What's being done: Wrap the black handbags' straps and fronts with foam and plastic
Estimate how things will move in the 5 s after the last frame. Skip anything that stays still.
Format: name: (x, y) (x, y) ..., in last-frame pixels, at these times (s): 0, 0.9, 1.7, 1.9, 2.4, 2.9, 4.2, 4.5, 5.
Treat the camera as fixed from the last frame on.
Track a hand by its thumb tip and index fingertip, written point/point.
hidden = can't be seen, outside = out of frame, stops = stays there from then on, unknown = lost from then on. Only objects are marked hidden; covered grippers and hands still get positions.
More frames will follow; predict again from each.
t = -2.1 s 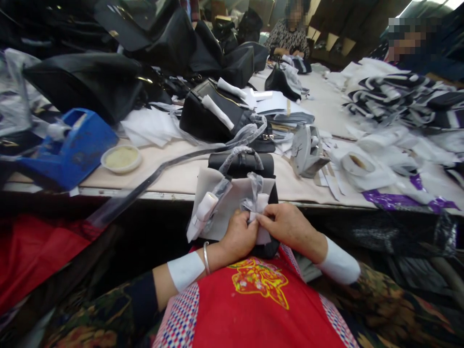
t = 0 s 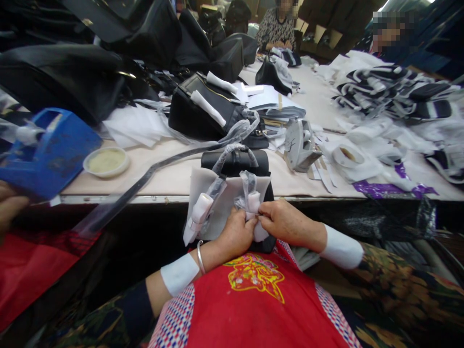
white foam strip: (254, 211) (250, 209) (250, 210) (250, 209) (252, 205) (256, 210) (260, 212) (262, 218) (262, 217)
left hand: (254, 218)/(255, 218) (261, 232)/(261, 221) (265, 217)/(263, 216) (260, 216)/(263, 216) (265, 217)/(265, 212) (271, 227)/(268, 216) (255, 228)/(255, 233) (246, 230)/(245, 229) (237, 230)/(241, 220)
right hand: (263, 217)/(267, 226) (256, 219)/(261, 224) (257, 205)/(258, 203) (246, 216)/(253, 213) (249, 202)/(252, 205) (259, 215)/(258, 206) (257, 228)/(251, 226) (257, 227)/(254, 228) (256, 215)/(251, 214)

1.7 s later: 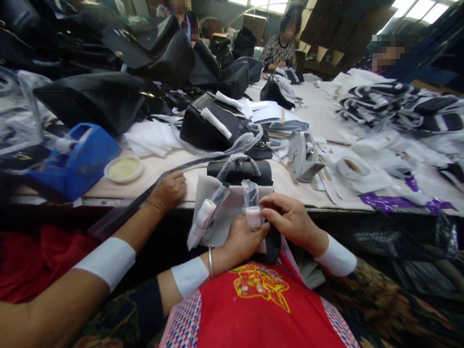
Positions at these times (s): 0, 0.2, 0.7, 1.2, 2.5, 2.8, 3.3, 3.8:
black handbag with wrapped straps: (236, 203) (236, 203) (236, 204) (238, 207) (237, 211) (237, 210) (239, 209) (239, 214)
white foam strip: (253, 217) (252, 217) (255, 213) (259, 218) (263, 220) (265, 226) stops
left hand: (268, 225)/(266, 224) (263, 224)/(266, 224) (268, 226)/(267, 220) (273, 235)/(271, 224) (258, 236)/(258, 241) (249, 237)/(248, 236) (239, 237)/(244, 226) (203, 208)/(204, 205)
right hand: (260, 212)/(260, 210) (249, 223)/(256, 221) (252, 209)/(255, 213) (262, 223)/(261, 214) (259, 236)/(254, 234) (260, 235)/(257, 236) (259, 223)/(254, 222) (261, 224)/(267, 227)

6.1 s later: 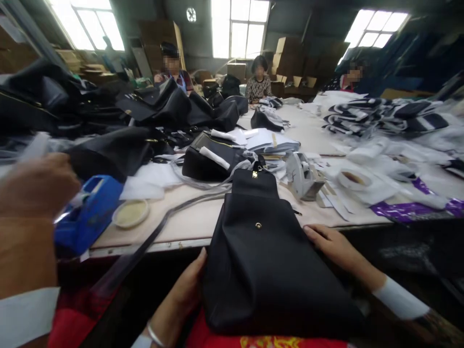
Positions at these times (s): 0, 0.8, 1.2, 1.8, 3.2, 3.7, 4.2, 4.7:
black handbag with wrapped straps: (265, 251) (261, 249) (267, 248) (261, 247) (259, 239) (258, 226) (254, 213) (251, 212)
right hand: (302, 227)/(297, 229) (296, 225)/(291, 223) (287, 212)/(279, 218) (283, 216)/(281, 208) (273, 218)/(269, 203) (280, 185)/(276, 181) (270, 163)/(271, 165) (264, 154)/(266, 155)

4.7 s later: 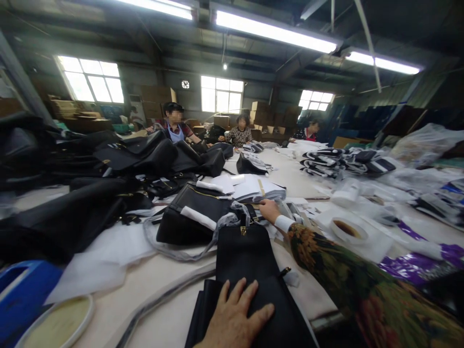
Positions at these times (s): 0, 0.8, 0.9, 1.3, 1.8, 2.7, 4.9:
black handbag with wrapped straps: (250, 298) (244, 282) (245, 282) (246, 281) stops
left hand: (261, 335)/(274, 308) (258, 317)/(266, 291) (257, 316)/(266, 292) (254, 317)/(264, 295) (254, 315)/(266, 298) (254, 314)/(268, 299) (252, 309)/(266, 296)
right hand: (256, 205)/(258, 205) (250, 195)/(251, 191) (250, 196)/(251, 191) (246, 195)/(247, 191) (253, 194)/(251, 193) unknown

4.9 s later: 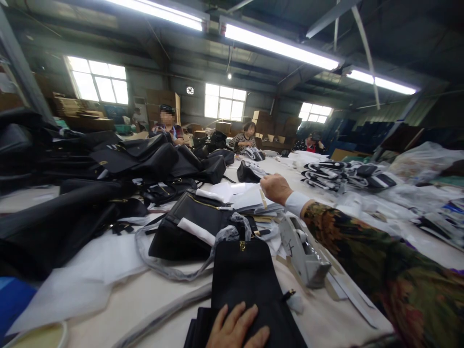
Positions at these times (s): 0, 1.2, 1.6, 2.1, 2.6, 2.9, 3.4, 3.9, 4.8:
black handbag with wrapped straps: (245, 307) outside stops
thin white wrapping sheet: (250, 198) (274, 323) (274, 334) outside (268, 328) (263, 313) (251, 315) outside (251, 342)
left hand: (252, 346)/(268, 331) (279, 327)/(249, 272) (257, 309)/(246, 276) (253, 308)/(256, 271) (222, 310)/(221, 297) (212, 324)/(206, 331) outside outside outside
right hand: (264, 186)/(264, 188) outside outside outside outside (290, 322)/(290, 329) (304, 313)/(296, 320) (322, 343)/outside outside/(229, 318)

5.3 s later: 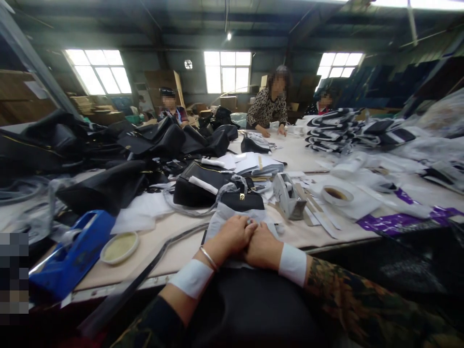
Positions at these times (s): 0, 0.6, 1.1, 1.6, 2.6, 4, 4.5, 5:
black handbag with wrapped straps: (245, 271) (245, 268) (245, 276) (245, 276) (246, 274) hidden (244, 240) (251, 270)
thin white wrapping sheet: (241, 227) (239, 233) (241, 234) (243, 233) (243, 248) hidden (244, 239) (246, 245)
left hand: (256, 226)/(254, 222) (256, 253)/(253, 226) (254, 256)/(250, 228) (250, 239)/(247, 228) (253, 247)/(239, 224) unknown
right hand: (235, 253)/(236, 231) (240, 238)/(239, 222) (257, 271)/(253, 259) (256, 263)/(257, 266) (244, 236)/(245, 219) unknown

